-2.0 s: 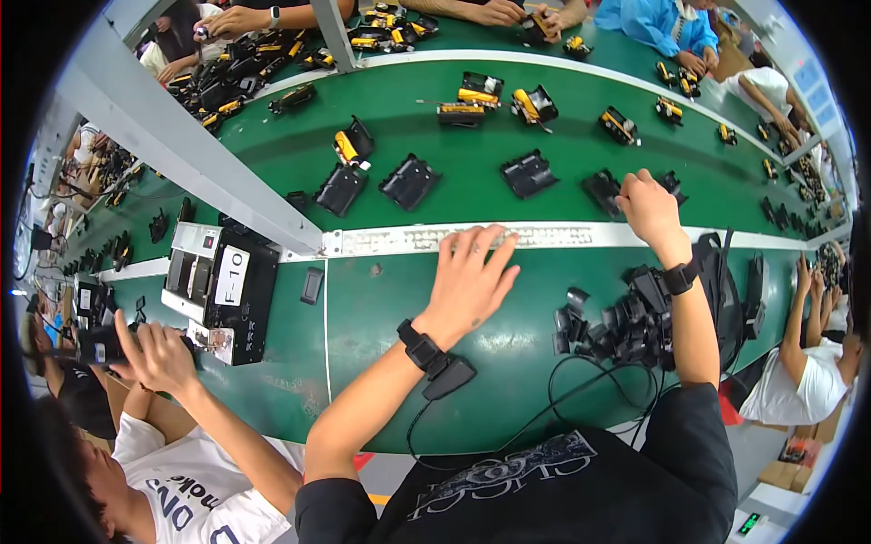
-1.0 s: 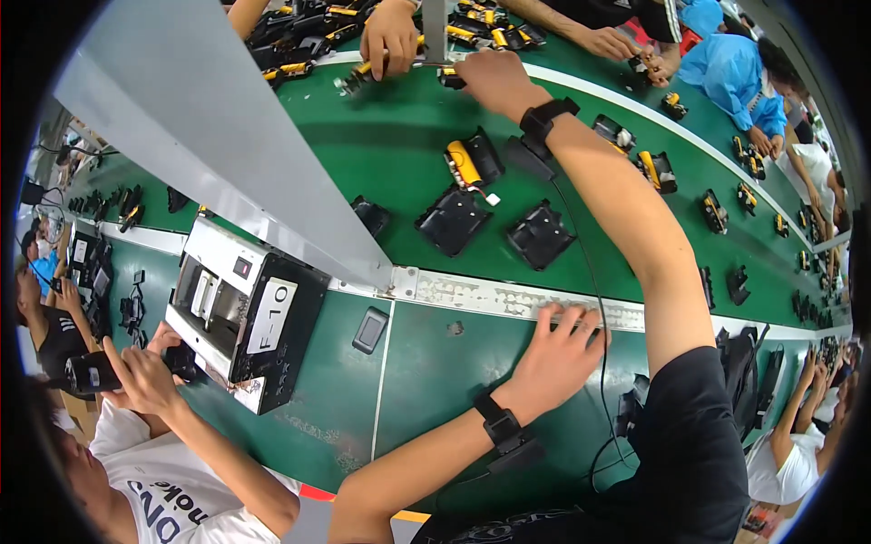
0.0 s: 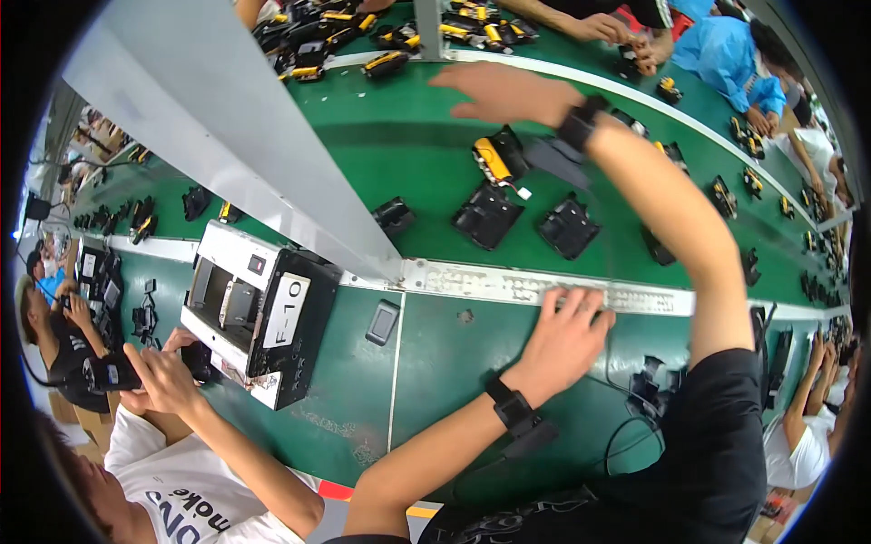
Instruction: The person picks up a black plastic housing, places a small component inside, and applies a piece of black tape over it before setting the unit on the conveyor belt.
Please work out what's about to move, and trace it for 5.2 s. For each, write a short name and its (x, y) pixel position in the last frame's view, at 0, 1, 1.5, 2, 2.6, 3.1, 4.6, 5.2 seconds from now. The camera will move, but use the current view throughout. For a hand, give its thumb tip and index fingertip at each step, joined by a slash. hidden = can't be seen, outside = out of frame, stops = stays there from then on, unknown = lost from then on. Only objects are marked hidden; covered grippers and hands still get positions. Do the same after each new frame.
black plastic housing: (569, 226) (640, 295) (647, 337) (650, 345) (660, 355) (647, 350) (739, 283) (739, 283)
black plastic housing: (487, 216) (487, 216) (487, 216) (487, 216) (487, 216) (487, 216) (626, 294) (614, 320)
small black piece: hidden hidden hidden hidden hidden hidden (655, 326) (608, 311)
left hand: (598, 332)/(606, 317) (574, 288)/(575, 280) (574, 330)/(580, 321) (581, 337)/(583, 326) (580, 338)/(583, 327) (582, 335)/(584, 324) (591, 289)/(595, 280) (583, 316)/(593, 306)
right hand: (462, 107)/(441, 75) (670, 388)/(675, 375) (662, 337)/(666, 329) (669, 330)/(671, 320) (629, 344)/(632, 336) (618, 342)/(620, 335) (654, 327)/(660, 320) (617, 324)/(620, 315)

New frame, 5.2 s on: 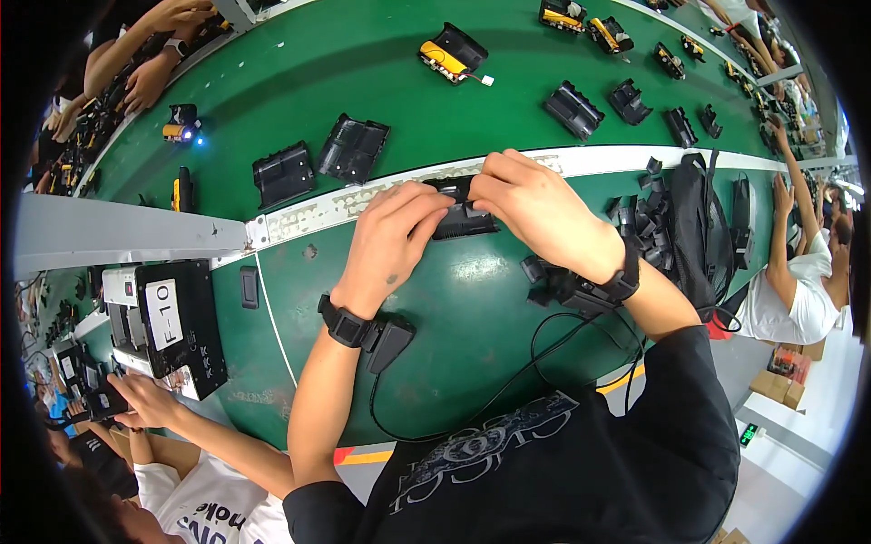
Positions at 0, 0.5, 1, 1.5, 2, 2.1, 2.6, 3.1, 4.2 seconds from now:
black plastic housing: (460, 207) (463, 203) (466, 234) (457, 234) (439, 235) (467, 188) (651, 106) stops
yellow and black battery unit: (452, 53) (452, 53) (452, 53) (452, 53) (452, 53) (452, 53) (481, 48) (337, 1) hidden
yellow and black battery unit: (182, 190) (182, 190) (182, 190) (182, 190) (182, 190) (182, 190) (182, 190) (182, 190) (174, 153)
left hand: (438, 212)/(445, 198) (440, 216)/(443, 205) (430, 214)/(431, 204) (427, 220)/(427, 211) (411, 218)/(416, 195) (384, 210)/(377, 179) (387, 210)/(385, 180) (397, 207)/(397, 183) (192, 106)/(174, 105)
right hand: (482, 208)/(480, 198) (478, 207)/(477, 197) (478, 211)/(472, 200) (465, 216)/(457, 206) (473, 222)/(476, 206) (497, 190)/(506, 172) (504, 43)/(518, 38) outside/(358, 8) (542, 170)/(538, 144)

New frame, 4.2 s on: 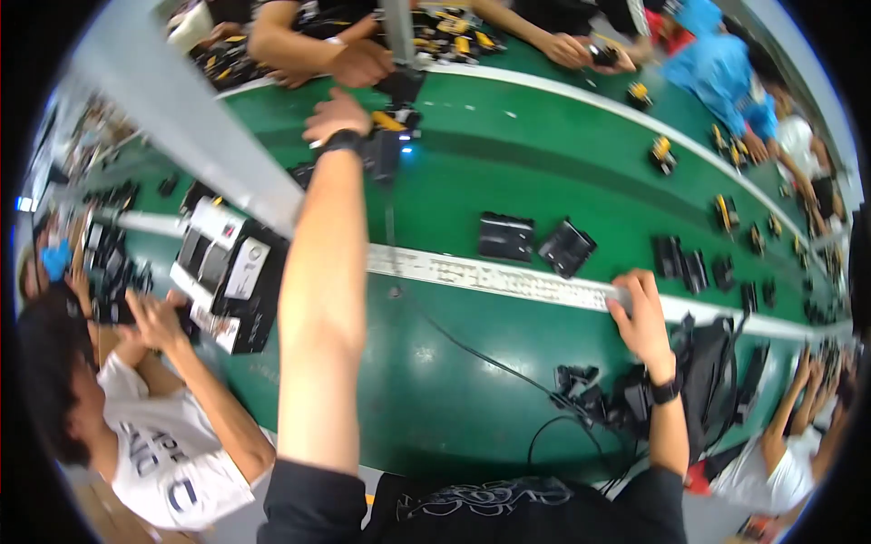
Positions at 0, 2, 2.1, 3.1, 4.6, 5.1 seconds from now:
black plastic housing: (566, 248) (530, 312) (528, 315) (544, 341) (561, 348) (567, 322)
left hand: (342, 108)/(324, 95) (522, 344)/(533, 308) (521, 343)/(530, 305) (524, 339)/(522, 330) (550, 346)/(554, 337) (543, 339)/(543, 336)
right hand: (610, 305)/(615, 283) (593, 355)/(605, 346) (593, 353)/(603, 344) (588, 360)/(586, 346) (571, 349)/(575, 342) (558, 341)/(565, 330)

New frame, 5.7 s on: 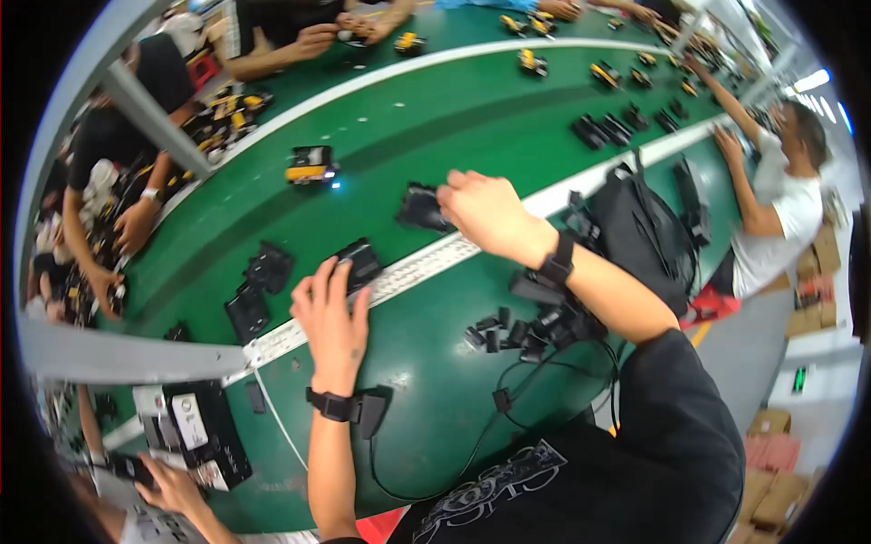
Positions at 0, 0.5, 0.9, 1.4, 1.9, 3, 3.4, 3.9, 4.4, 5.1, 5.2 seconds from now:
black plastic housing: (354, 265) (364, 275) (391, 312) (395, 315) (436, 341) (437, 338) (434, 334) (440, 332) (441, 332) (430, 335) (431, 335)
small black piece: hidden hidden (500, 306) (453, 272) (423, 306) (434, 332) (432, 326) hidden hidden (434, 328) (436, 329)
left hand: (357, 289)/(348, 268) (367, 307)/(370, 290) (369, 330)/(376, 321) (382, 325)/(377, 314) (417, 341)/(391, 336) (426, 345)/(419, 339) (421, 343)/(418, 340) (428, 345)/(423, 339) (432, 343)/(428, 337) (427, 342)/(420, 341) (427, 341)/(420, 340)
right hand: (448, 216)/(452, 208) (510, 311)/(507, 298) (503, 311)/(499, 300) (464, 276)/(461, 266) (434, 299)/(433, 291) (450, 333)/(447, 326) (450, 331)/(441, 324) (453, 331)/(449, 323) stops

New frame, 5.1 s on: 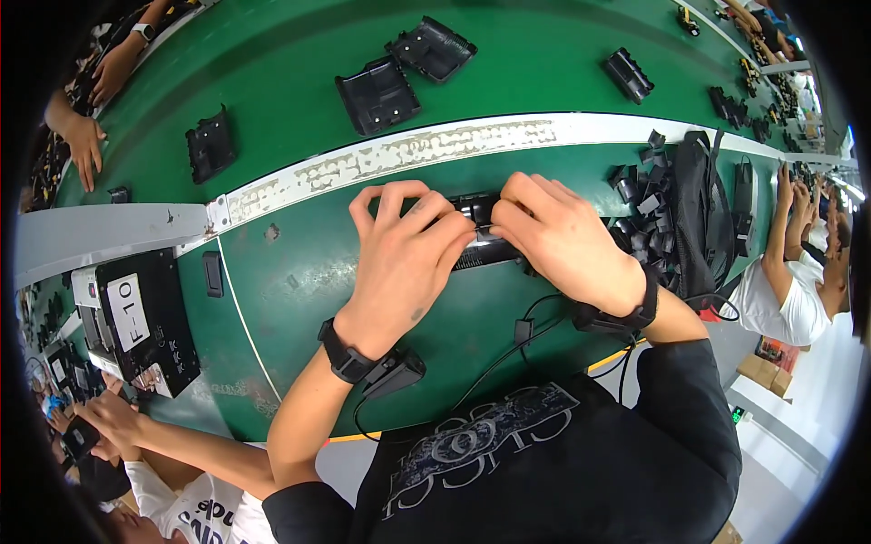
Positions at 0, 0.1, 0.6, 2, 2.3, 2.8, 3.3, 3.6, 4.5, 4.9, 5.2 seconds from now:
black plastic housing: (479, 231) (480, 232) (478, 234) (484, 234) (482, 226) (619, 106) (682, 100) stops
black plastic housing: (433, 49) (433, 49) (433, 49) (433, 49) (433, 49) (433, 49) (433, 49) (433, 49) (600, 40) (592, 51) (593, 63)
black plastic housing: (378, 95) (378, 95) (378, 95) (378, 95) (378, 95) (378, 95) (469, 65) (444, 84) hidden hidden hidden
small black piece: (483, 223) (484, 225) (507, 218) hidden hidden hidden hidden hidden hidden hidden hidden
small black piece: hidden hidden hidden hidden hidden hidden (623, 186) (635, 181) (623, 201) (611, 225) (581, 210)
left hand: (466, 238)/(459, 234) (467, 237)/(461, 233) (468, 237)/(462, 234) (464, 234)/(470, 225) (462, 232)/(459, 232) (485, 120)/(485, 87) (503, 88)/(500, 67) (478, 100)/(471, 86) (555, 51)/(514, 52) (559, 70)/(544, 62) (540, 105)/(535, 91)
right hand: (502, 235)/(506, 224) (505, 234)/(507, 223) (514, 230)/(525, 219) (501, 234)/(510, 223) (489, 227)/(497, 217) (608, 147)/(623, 140) (620, 197)/(630, 180) (629, 191)/(635, 178) (615, 208)/(622, 196) (608, 228)/(612, 213) (582, 218)/(584, 205)

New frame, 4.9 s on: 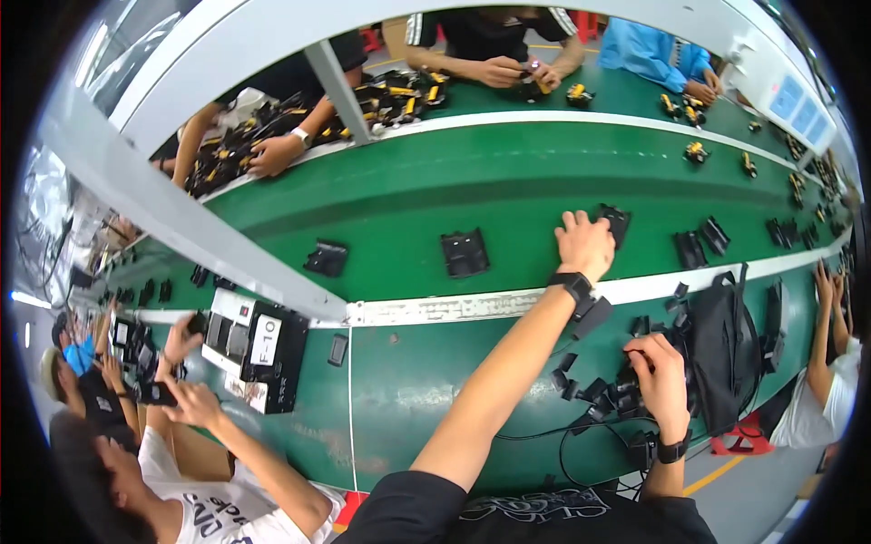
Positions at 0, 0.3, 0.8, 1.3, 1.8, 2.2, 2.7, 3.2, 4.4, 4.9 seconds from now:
black plastic housing: (611, 226) (599, 253) (543, 351) (538, 348) (537, 349) (535, 350) (534, 344) (618, 230) (669, 217) (669, 217)
black plastic housing: (464, 253) (464, 253) (464, 253) (464, 253) (464, 253) (464, 253) (464, 253) (464, 253) (483, 260) (509, 320)
small black piece: (633, 356) (611, 347) (579, 345) (542, 342) (540, 342) (537, 342) hidden hidden hidden hidden
left hand: (605, 236)/(595, 230) (584, 269)/(581, 258) (522, 356)/(522, 346) (519, 352)/(521, 343) (518, 352)/(520, 344) (520, 352)/(521, 343) (519, 347)/(521, 338) (497, 321)/(493, 289) (476, 271)/(468, 268) (499, 322)/(492, 319)
right hand: (631, 359)/(633, 347) (612, 353)/(613, 343) (585, 342)/(585, 334) (561, 349)/(559, 341) (568, 351)/(559, 342) (562, 354)/(559, 349) (551, 343)/(550, 338) (627, 249)/(629, 236) (635, 309)/(645, 306) (656, 315)/(657, 306)

